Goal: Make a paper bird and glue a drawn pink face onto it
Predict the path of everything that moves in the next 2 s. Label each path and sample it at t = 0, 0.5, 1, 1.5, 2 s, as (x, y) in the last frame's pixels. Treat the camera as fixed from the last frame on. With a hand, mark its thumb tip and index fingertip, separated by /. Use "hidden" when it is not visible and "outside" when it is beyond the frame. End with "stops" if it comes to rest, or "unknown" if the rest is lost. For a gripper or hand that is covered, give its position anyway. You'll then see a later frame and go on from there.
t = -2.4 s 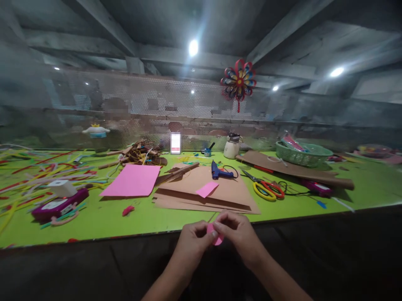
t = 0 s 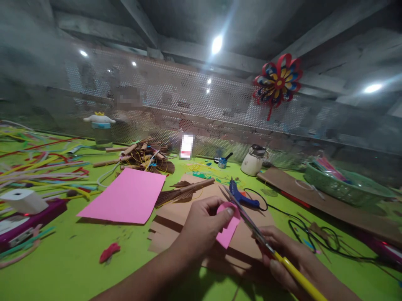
pink paper circle: (227, 212) (226, 212) (227, 212) (219, 217) (209, 220)
small pink paper offcut: (227, 233) (227, 233) (228, 233) (230, 231) (266, 193)
yellow-handled scissors: (270, 249) (267, 245) (300, 223) (316, 239) hidden
left hand: (239, 211)/(235, 218) (238, 211)/(233, 220) (229, 207)/(224, 208) (223, 212)/(219, 211) (214, 219)/(212, 218)
right hand: (267, 257)/(248, 240) (262, 256)/(249, 241) (293, 219)/(296, 216) (248, 231)/(238, 219) (277, 200)/(264, 189)

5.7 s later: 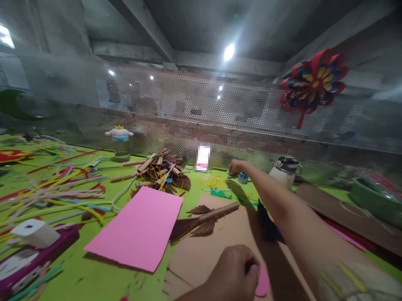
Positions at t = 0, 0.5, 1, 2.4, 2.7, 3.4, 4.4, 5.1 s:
pink paper circle: (261, 281) (261, 279) (261, 278) (260, 277) (261, 277) (259, 275) (260, 273) (261, 272)
left hand: (253, 273)/(261, 275) (255, 272)/(261, 279) (255, 272)/(260, 277) (256, 270)/(260, 273) (256, 268)/(261, 274) (257, 265)/(260, 272) (258, 259)/(257, 272) (264, 260)/(258, 270)

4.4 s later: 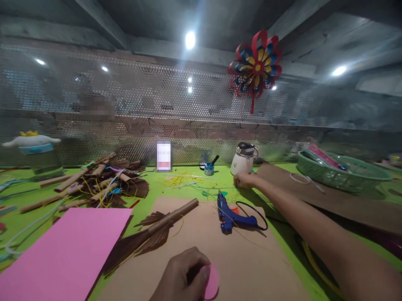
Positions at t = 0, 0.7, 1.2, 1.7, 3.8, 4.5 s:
left hand: (209, 267)/(209, 281) (213, 266)/(210, 278) (211, 267)/(210, 283) (210, 269)/(211, 281) (203, 286)/(213, 285) (199, 293)/(212, 290)
right hand: (231, 184)/(231, 181) (241, 152)/(241, 150) (222, 196)/(222, 193) (219, 194)/(220, 191) (161, 183)/(162, 179) (163, 184)/(166, 180)

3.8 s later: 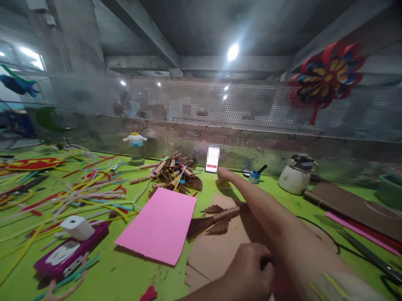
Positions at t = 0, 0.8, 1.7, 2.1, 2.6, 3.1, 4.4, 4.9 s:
pink paper circle: hidden hidden (279, 279) (278, 277) (274, 264) (286, 272) (282, 280) (286, 286)
left hand: (268, 272)/(278, 276) (265, 276)/(277, 279) (270, 272)/(277, 272) (273, 272)/(277, 273) (270, 264)/(271, 258) (295, 273)/(282, 263) (278, 277)/(277, 269) outside

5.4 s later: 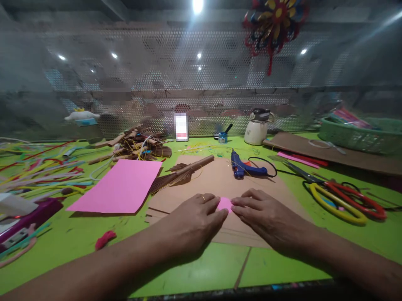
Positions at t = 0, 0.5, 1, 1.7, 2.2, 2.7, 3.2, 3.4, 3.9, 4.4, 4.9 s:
left hand: (221, 222)/(228, 216) (217, 222)/(229, 217) (217, 219)/(225, 214) (219, 215)/(224, 217) (216, 209)/(218, 210) (225, 220)/(228, 209) (227, 223)/(229, 212) (227, 222)/(229, 210) (225, 221)/(228, 210) (227, 227)/(225, 218) (224, 225)/(225, 216)
right hand: (244, 219)/(230, 216) (247, 218)/(228, 208) (248, 214)/(231, 207) (228, 198)/(224, 201) (224, 191)/(218, 200) (224, 191)/(223, 195) (243, 194)/(249, 203) (254, 180)/(251, 185) (262, 171)/(258, 179) (262, 170)/(255, 173) (254, 174)/(255, 171)

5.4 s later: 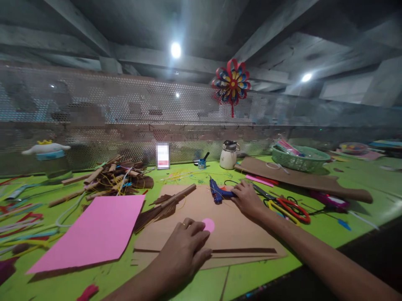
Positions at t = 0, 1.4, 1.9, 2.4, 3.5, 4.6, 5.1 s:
small blue paint jar: (202, 164) (202, 164) (202, 161) (202, 157) (187, 210) stops
blue and black pen: (205, 157) (205, 157) (205, 153) (204, 148) (190, 191) (192, 191) (205, 183)
right hand: (233, 197)/(232, 194) (222, 163)/(223, 162) unknown

